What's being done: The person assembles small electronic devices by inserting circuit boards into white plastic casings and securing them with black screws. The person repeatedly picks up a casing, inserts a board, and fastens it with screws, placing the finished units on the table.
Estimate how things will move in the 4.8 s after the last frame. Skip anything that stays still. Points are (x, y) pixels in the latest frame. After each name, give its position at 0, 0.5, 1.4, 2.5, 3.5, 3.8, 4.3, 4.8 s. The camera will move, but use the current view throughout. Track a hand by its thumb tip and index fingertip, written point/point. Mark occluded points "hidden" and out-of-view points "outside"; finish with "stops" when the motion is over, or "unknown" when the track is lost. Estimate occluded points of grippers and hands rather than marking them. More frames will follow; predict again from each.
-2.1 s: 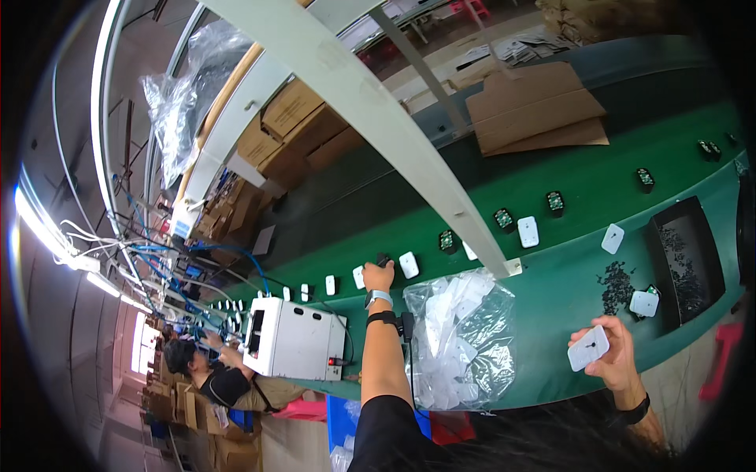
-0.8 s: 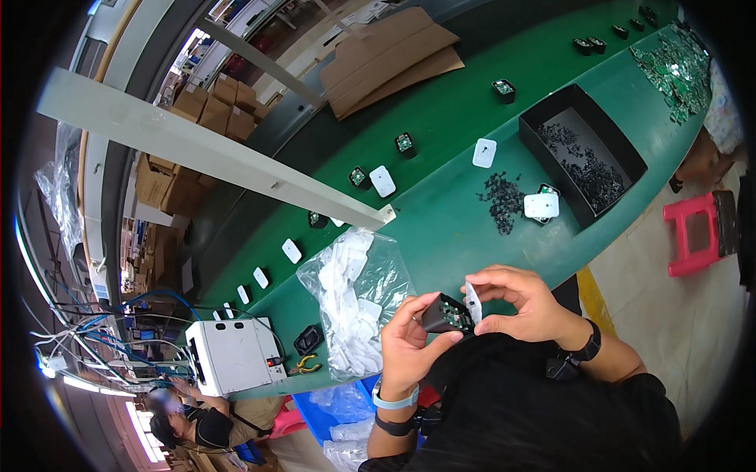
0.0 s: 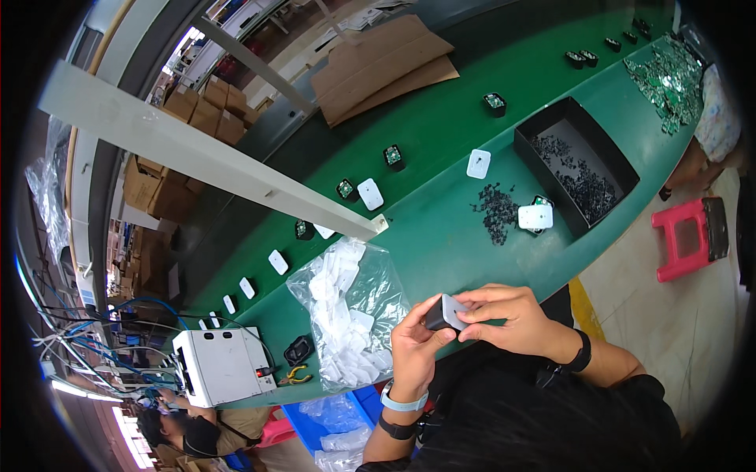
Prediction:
white plastic cover: (455, 313) (415, 176) (392, 175) stops
white plastic cover: hidden hidden hidden (406, 322) (428, 327) (431, 324) (436, 322) (427, 316)
black casing with circuit board: (438, 315) (416, 181) hidden hidden hidden hidden hidden hidden
left hand: (458, 332)/(441, 295) (408, 296)/(396, 283) (355, 287)/(350, 278) (399, 323)/(386, 301) (417, 326)/(430, 306) (436, 333)/(438, 304) (434, 332)/(420, 305) (427, 324)/(424, 302)
right hand: (465, 336)/(461, 315) (425, 193)/(433, 182) (501, 222)/(505, 220) (488, 198)/(489, 198) (437, 326)/(433, 320) (442, 322)/(437, 316) (441, 320)/(427, 297) (436, 316)/(425, 295)

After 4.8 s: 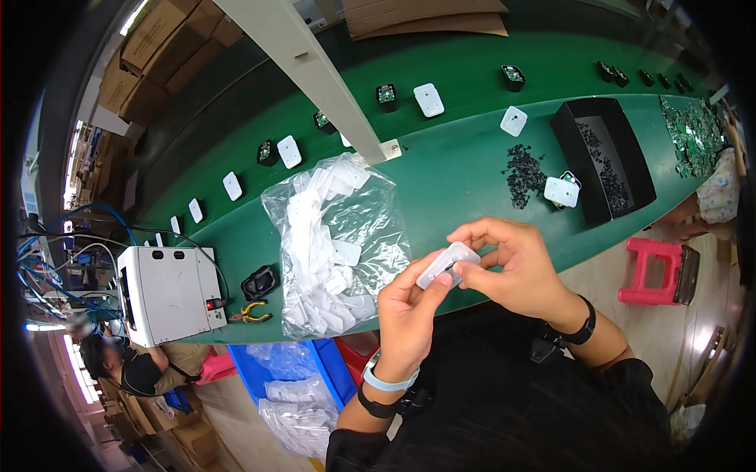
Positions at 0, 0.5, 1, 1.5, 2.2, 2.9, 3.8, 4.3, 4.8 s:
white plastic cover: (448, 265) (443, 267) (441, 217) (471, 217) (485, 263) (492, 275) (435, 192) (428, 95) (420, 102)
black casing with circuit board: (267, 152) (267, 152) (267, 152) (251, 156) (436, 282) (485, 279) (422, 198) hidden hidden
small black plastic insert: (452, 268) (450, 268) (471, 226) (488, 229) (473, 260) hidden hidden hidden hidden
left hand: (445, 275)/(445, 249) (442, 272)/(442, 252) (306, 184)/(309, 187) (255, 160)/(242, 163) (423, 301)/(413, 255) (463, 300)/(455, 256) (431, 240)/(412, 211) (370, 267)/(360, 245) (349, 251)/(346, 240)
right hand: (460, 267)/(451, 240) (450, 287)/(440, 242) (474, 255)/(455, 192) (501, 251)/(472, 199) (480, 287)/(466, 229) (476, 312)/(470, 257) (445, 225)/(453, 204) (437, 118)/(448, 106) (536, 181)/(535, 176)

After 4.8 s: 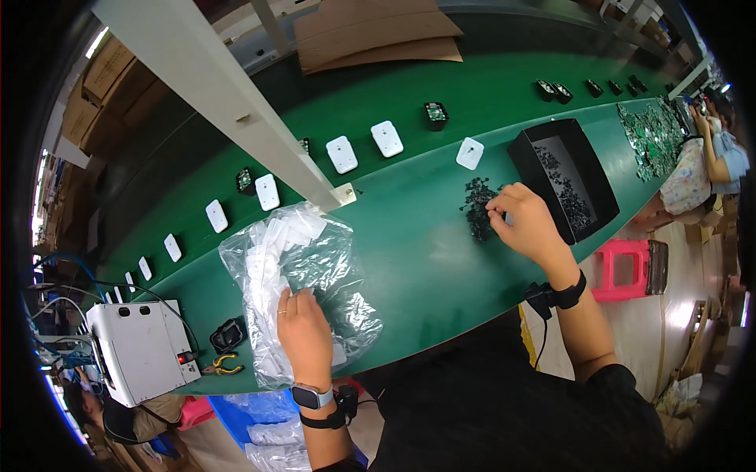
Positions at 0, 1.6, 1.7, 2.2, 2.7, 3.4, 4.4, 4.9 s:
white plastic cover: hidden (401, 335) (409, 336) (416, 339) (421, 337) (415, 336) (477, 272) (489, 309)
black casing with circuit board: (244, 181) (244, 181) (244, 181) (244, 181) (244, 181) (244, 181) (197, 198) (402, 347)
small black plastic insert: hidden (426, 330) (428, 326) (420, 321) (414, 322) (414, 321) (466, 272) (449, 301)
left hand: (312, 301)/(308, 291) (411, 329)/(402, 310) (413, 332)/(406, 312) (428, 337)/(414, 306) (416, 330)/(407, 302) (405, 323)/(407, 303) (189, 189)/(188, 187) (386, 366)/(351, 318)
right hand: (496, 214)/(495, 209) (434, 334)/(437, 324) (436, 326)/(439, 319) (436, 321)/(437, 314) (419, 321)/(415, 294) (413, 344)/(401, 289) (487, 296)/(443, 244) (476, 330)/(426, 271)

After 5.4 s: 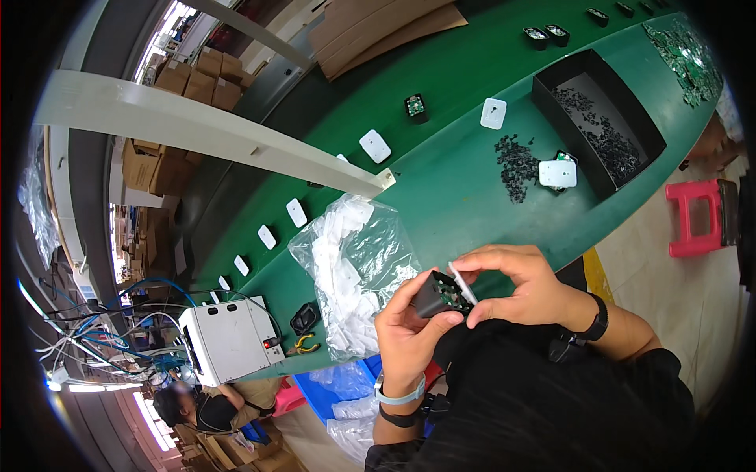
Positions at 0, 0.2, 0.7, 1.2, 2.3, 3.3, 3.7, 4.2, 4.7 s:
white plastic cover: (463, 284) (466, 288) (459, 285) (448, 283) (397, 127) stops
white plastic cover: hidden hidden hidden hidden hidden (374, 288) (421, 302) (429, 307) (431, 305)
black casing with circuit board: (441, 296) (446, 293) (438, 292) (426, 286) hidden hidden hidden hidden hidden
left hand: (461, 315)/(432, 268) (467, 312)/(442, 267) (470, 313)/(440, 268) (468, 310)/(444, 263) (366, 288)/(347, 282) (355, 296)/(361, 286) (418, 280)/(411, 277) (437, 279)/(429, 274) (435, 278)/(430, 268)
right hand: (470, 326)/(457, 265) (467, 326)/(456, 278) (466, 327)/(456, 283) (467, 327)/(456, 283) (460, 132)/(461, 124) (523, 192)/(522, 189) (457, 285)/(454, 276) (435, 304)/(432, 296) (438, 297)/(433, 286)

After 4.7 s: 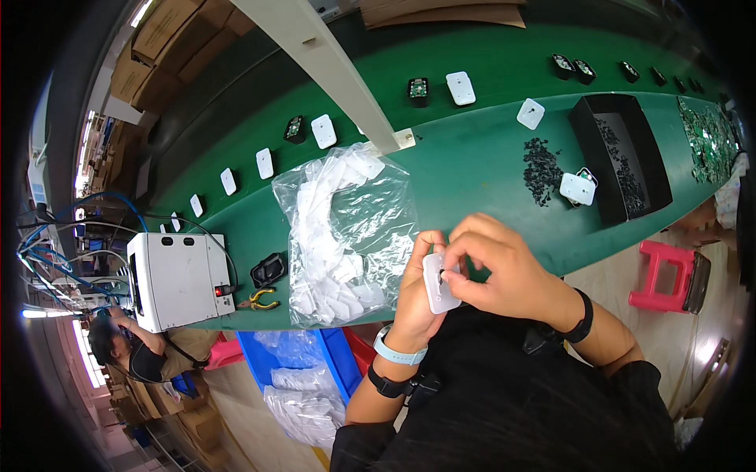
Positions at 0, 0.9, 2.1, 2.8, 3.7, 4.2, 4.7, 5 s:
white plastic cover: (441, 282) (474, 249) (590, 185) (525, 251) (497, 251) (480, 233) (505, 268) (499, 272)
black casing with circuit board: (295, 129) (295, 129) (254, 127) (460, 278) (467, 257) (454, 239) (482, 260) (480, 263)
small black plastic insert: (442, 276) (471, 252) (577, 201) (508, 256) hidden hidden hidden hidden
left hand: (448, 253)/(444, 242) (460, 255)/(457, 235) (253, 133)/(233, 120) (454, 302)/(444, 256) (479, 285)/(463, 239) (459, 267)/(426, 223) (488, 288)/(468, 233) (478, 286)/(464, 235)
right hand: (452, 274)/(453, 261) (478, 270)/(471, 230) (585, 234)/(558, 162) (509, 298)/(505, 220) (489, 287)/(486, 240) (480, 268)/(475, 238) (487, 286)/(485, 244) (487, 285)/(480, 244)

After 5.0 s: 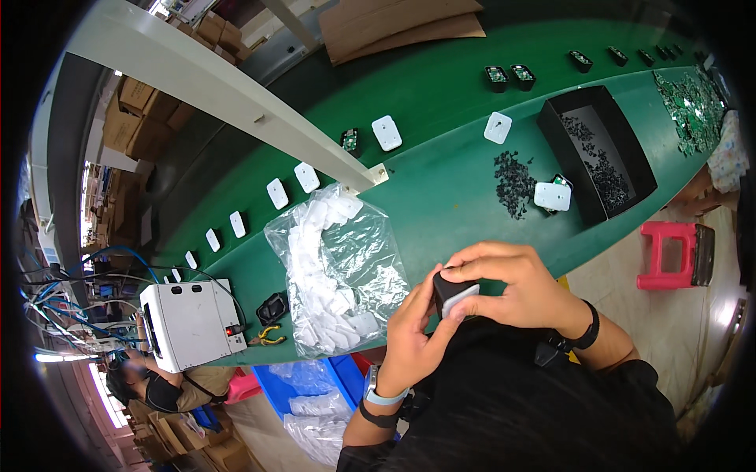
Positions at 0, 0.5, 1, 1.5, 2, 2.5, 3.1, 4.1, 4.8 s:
white plastic cover: (461, 301) (445, 293) (434, 167) (412, 122) stops
white plastic cover: hidden hidden hidden hidden (347, 224) (364, 275) (421, 271) (427, 290) (439, 288)
black casing with circuit board: (449, 290) (437, 270) hidden hidden hidden hidden hidden hidden hidden
small black plastic insert: hidden hidden hidden hidden hidden hidden (466, 241) (437, 287) (440, 291)
left hand: (455, 309)/(437, 263) (446, 305)/(424, 263) (440, 276)/(428, 261) (363, 241)/(359, 228) (359, 230)/(347, 230) (359, 283)/(345, 273) (409, 273)/(412, 257) (437, 304)/(429, 283) (447, 301)/(441, 280)
right hand: (458, 310)/(446, 274) (460, 288)/(441, 266) (443, 161)/(440, 149) (438, 95)/(441, 80) (529, 188)/(530, 186) (510, 183)/(510, 179) (478, 242)/(478, 238) (447, 289)/(452, 284) (450, 287)/(432, 266)

